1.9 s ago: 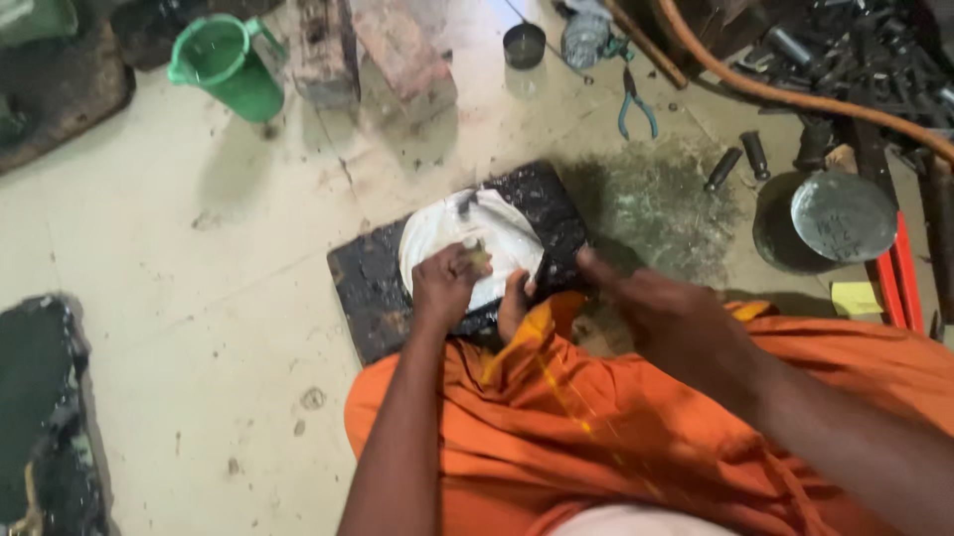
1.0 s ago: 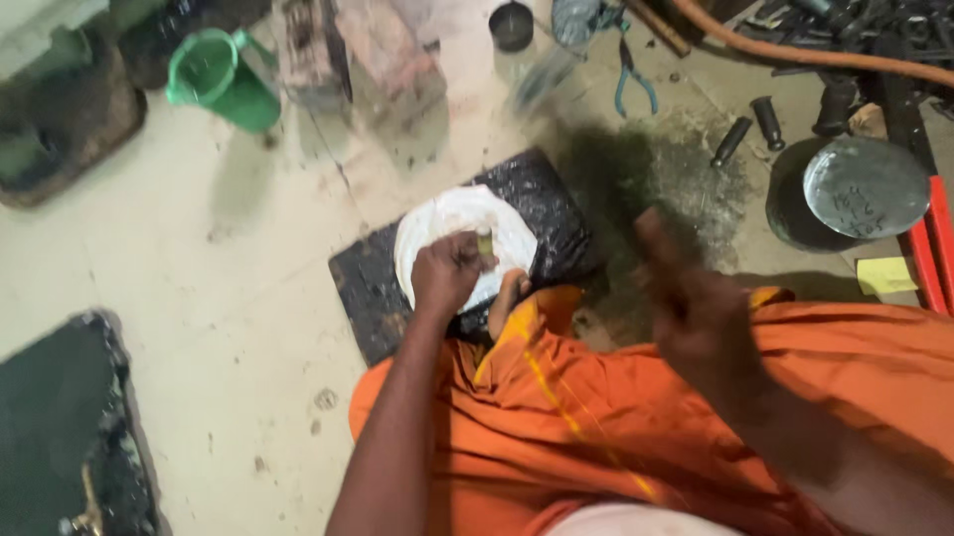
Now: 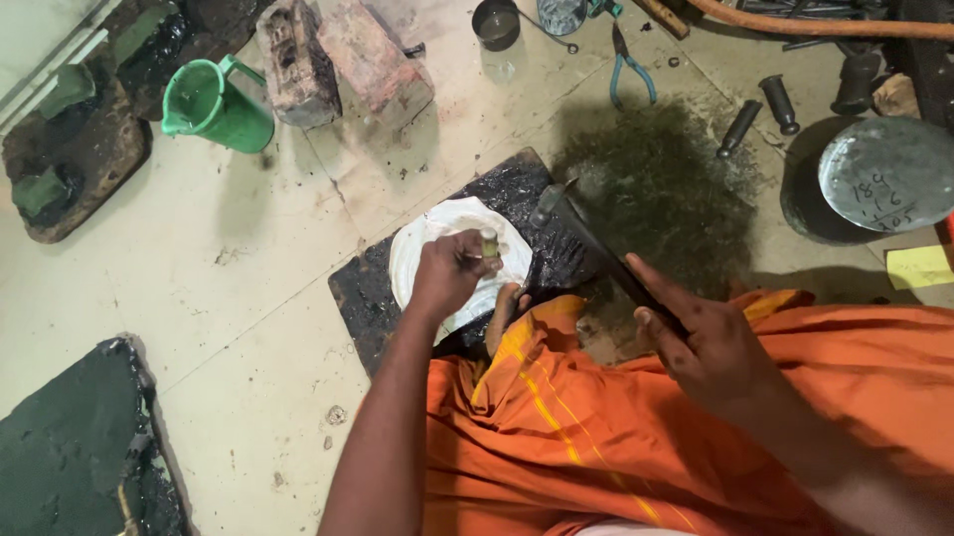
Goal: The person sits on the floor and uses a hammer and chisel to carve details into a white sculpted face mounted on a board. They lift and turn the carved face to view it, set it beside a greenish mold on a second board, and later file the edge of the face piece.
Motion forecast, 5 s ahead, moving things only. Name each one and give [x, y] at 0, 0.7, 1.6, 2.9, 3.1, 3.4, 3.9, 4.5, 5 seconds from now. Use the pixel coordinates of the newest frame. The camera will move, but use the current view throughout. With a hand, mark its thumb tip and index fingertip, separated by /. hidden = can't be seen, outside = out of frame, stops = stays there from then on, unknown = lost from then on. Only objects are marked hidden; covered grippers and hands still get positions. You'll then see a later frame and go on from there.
black-handled hammer: [608, 259] [595, 248] [633, 236] [644, 242] [667, 237] [792, 155] [654, 228] [628, 220] [567, 253]
small chisel with yellowish wrap: [489, 247] [517, 253] [531, 249] [525, 241] [522, 247] [537, 247] [535, 252] [512, 257] [497, 261]
left hand: [496, 265]/[489, 253] [523, 273]/[517, 250] [526, 266]/[522, 249] [529, 262]/[526, 234] [526, 266]/[520, 245] [540, 271]/[534, 247] [536, 273]/[535, 255] [516, 276]/[503, 262] [500, 280]/[491, 270]
right hand: [643, 319]/[637, 258] [669, 305]/[663, 232] [678, 312]/[696, 248] [656, 326]/[658, 270] [681, 310]/[688, 251] [726, 272]/[761, 207] [675, 309]/[677, 254] [662, 308]/[656, 239] [652, 350]/[607, 272]

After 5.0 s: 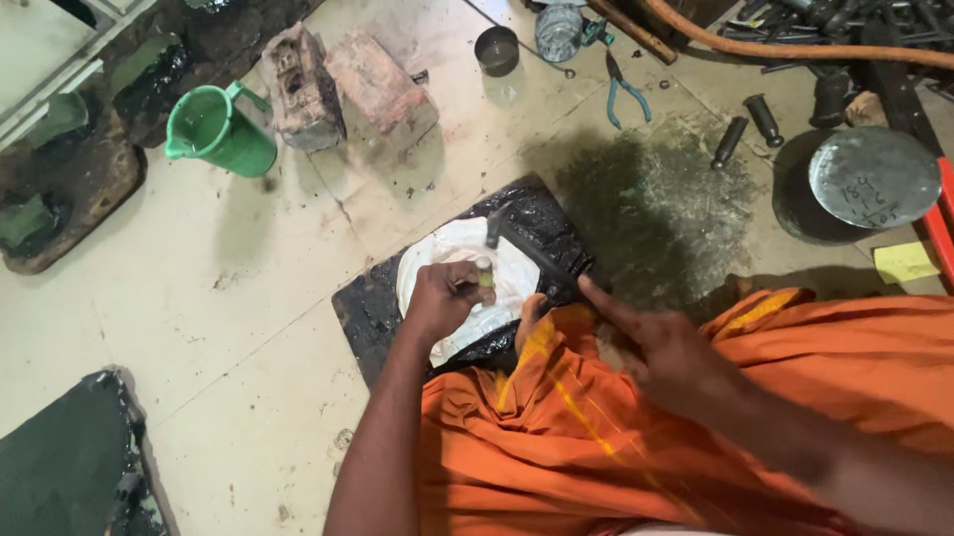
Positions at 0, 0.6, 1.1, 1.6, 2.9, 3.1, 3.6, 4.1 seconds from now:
black-handled hammer: [549, 264] [525, 280] [522, 295] [650, 266] [738, 115] [685, 185] [695, 215] [561, 208]
small chisel with yellowish wrap: [484, 277] [478, 283] [471, 289] [345, 339] [459, 245] [479, 235] [397, 270] [455, 266]
left hand: [487, 294]/[479, 285] [479, 294]/[478, 282] [469, 300]/[467, 290] [357, 334]/[354, 330] [474, 247]/[469, 239] [492, 235]/[484, 220] [405, 259]/[398, 257] [471, 256]/[460, 254]
right hand: [628, 349]/[584, 279] [619, 361]/[573, 302] [621, 360]/[581, 298] [677, 332]/[672, 278] [764, 262]/[781, 179] [738, 269]/[727, 199] [753, 283]/[745, 230] [655, 259]/[630, 201]

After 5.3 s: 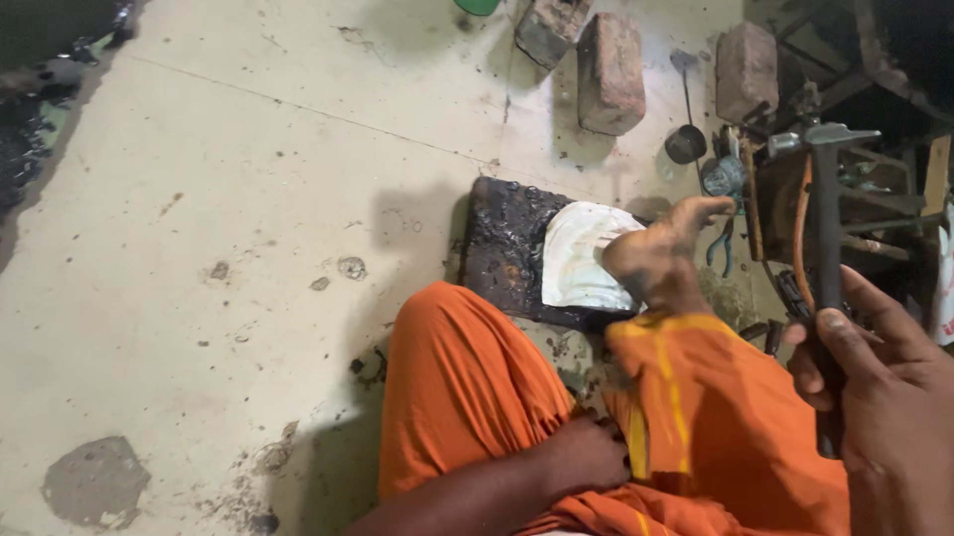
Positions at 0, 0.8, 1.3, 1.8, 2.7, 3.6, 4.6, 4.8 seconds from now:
black-handled hammer: [827, 246] [718, 289] [648, 173] [605, 232] [733, 120] [645, 197] [607, 230] [713, 125]
small chisel with yellowish wrap: hidden [545, 241] [545, 252] [548, 251] [561, 253] [556, 243] [552, 252] [553, 254]
left hand: [612, 469]/[612, 465] [562, 247]/[559, 233] [556, 256]/[559, 247] [563, 252]/[561, 245] [570, 253]/[572, 245] [564, 245]/[565, 239] [560, 257]/[562, 248] [561, 256]/[562, 251]
right hand: [827, 311]/[839, 267] [753, 381]/[753, 325] [719, 270]/[711, 223] [685, 290]/[650, 232] [748, 247]/[745, 186] [742, 283]/[730, 234] [744, 247]/[711, 211] [767, 261]/[763, 201]

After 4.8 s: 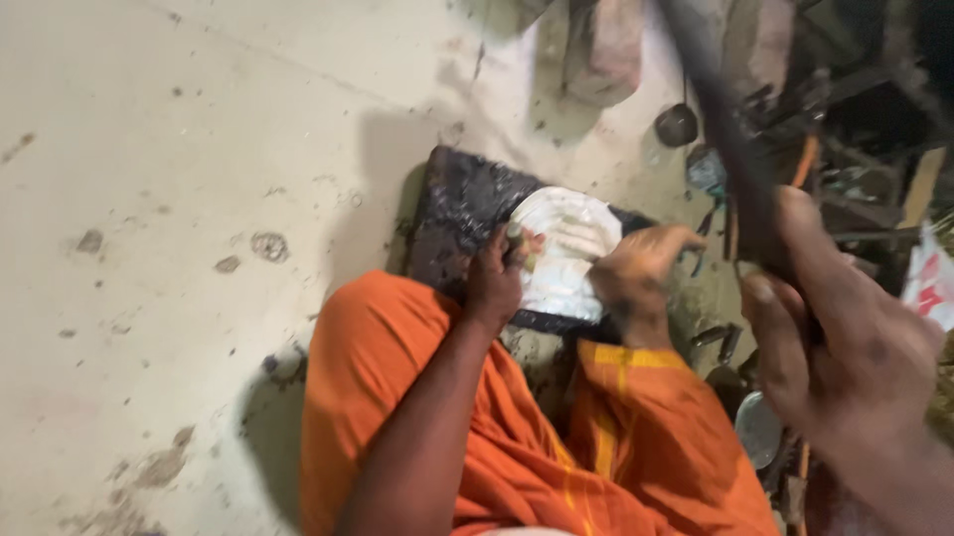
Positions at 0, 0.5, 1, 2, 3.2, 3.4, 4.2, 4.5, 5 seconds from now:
black-handled hammer: [723, 127] [583, 268] [649, 227] [701, 154] [707, 172] [606, 220] [676, 205] [658, 221] [611, 212]
small chisel with yellowish wrap: [519, 241] [522, 249] [517, 250] [526, 258] [527, 255] [520, 251] [499, 233] [526, 237] [526, 233]
left hand: [528, 244]/[529, 238] [524, 254]/[529, 251] [529, 256]/[527, 249] [536, 264]/[536, 254] [535, 263]/[531, 249] [534, 260]/[528, 251] [516, 238]/[509, 233] [543, 243]/[535, 230] [539, 244]/[536, 235]
right hand: [756, 300]/[766, 232] [685, 352]/[667, 283] [724, 335]/[730, 265] [749, 340]/[760, 270] [756, 331]/[770, 270] [701, 346]/[677, 271] [731, 332]/[742, 260] [721, 330]/[718, 257] [689, 287]/[667, 244]

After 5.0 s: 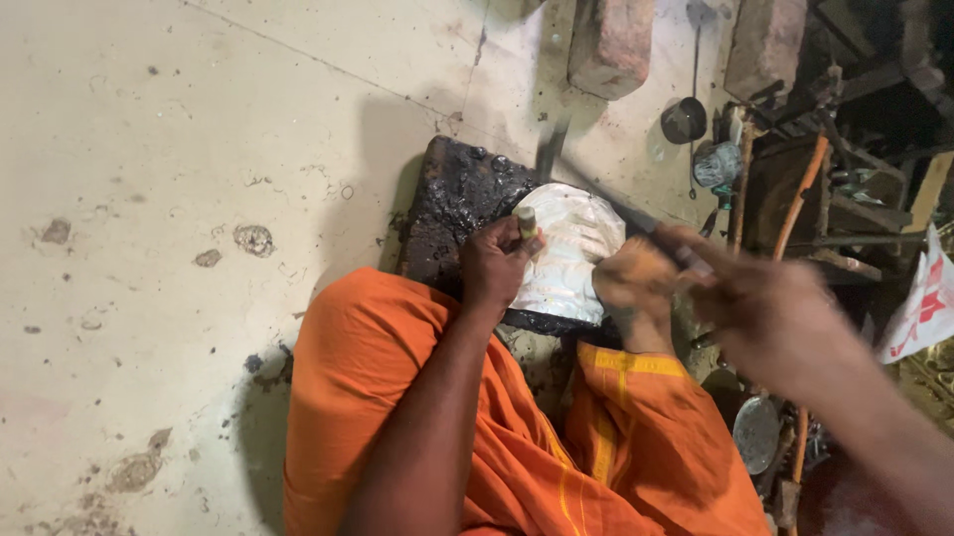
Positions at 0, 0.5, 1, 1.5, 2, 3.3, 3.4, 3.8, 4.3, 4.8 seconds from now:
black-handled hammer: [619, 205] [671, 193] [738, 177] [599, 262] [632, 217] [740, 242] [686, 239] [609, 251] [644, 261] [666, 211]
small chisel with yellowish wrap: [526, 225] [532, 229] [501, 222] [517, 238] [507, 244] [510, 222] [519, 226] [522, 233] [522, 234] [510, 231]
left hand: [540, 237]/[536, 227] [549, 244]/[540, 228] [523, 222]/[512, 216] [540, 244]/[529, 226] [530, 251]/[522, 235] [531, 232]/[523, 211] [536, 235]/[536, 214] [539, 242]/[530, 224] [543, 242]/[532, 218] [534, 230]/[526, 215]
right hand: [700, 286]/[676, 240] [708, 279]/[705, 223] [755, 314]/[771, 246] [664, 352]/[649, 315] [697, 365]/[694, 321] [740, 365]/[764, 302] [732, 349]/[751, 287] [660, 340]/[651, 291] [685, 350]/[688, 288] [727, 353]/[732, 299]

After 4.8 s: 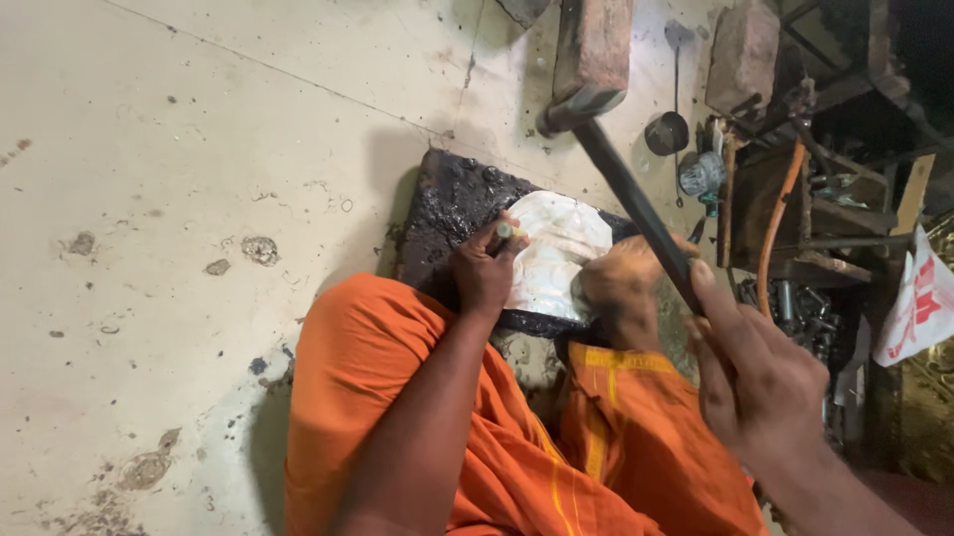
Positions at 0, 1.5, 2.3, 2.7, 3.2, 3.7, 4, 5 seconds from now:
black-handled hammer: [638, 208] [627, 220] [735, 175] [728, 197] [649, 191] [743, 186] [787, 154] [616, 225]
small chisel with yellowish wrap: [501, 238] [521, 218] [535, 217] [534, 207] [530, 216] [553, 202] [552, 210] [536, 213]
left hand: [524, 237]/[515, 222] [535, 223]/[530, 210] [528, 220]/[536, 199] [541, 212]/[535, 191] [543, 218]/[533, 196] [554, 207]/[557, 195] [558, 210]/[555, 190] [542, 217]/[543, 190]
right hand: [703, 339]/[701, 286] [684, 311]/[673, 244] [709, 298]/[722, 246] [730, 314]/[752, 256] [690, 297]/[694, 238] [721, 281]/[752, 225] [716, 293]/[739, 237] [670, 305]/[663, 244]

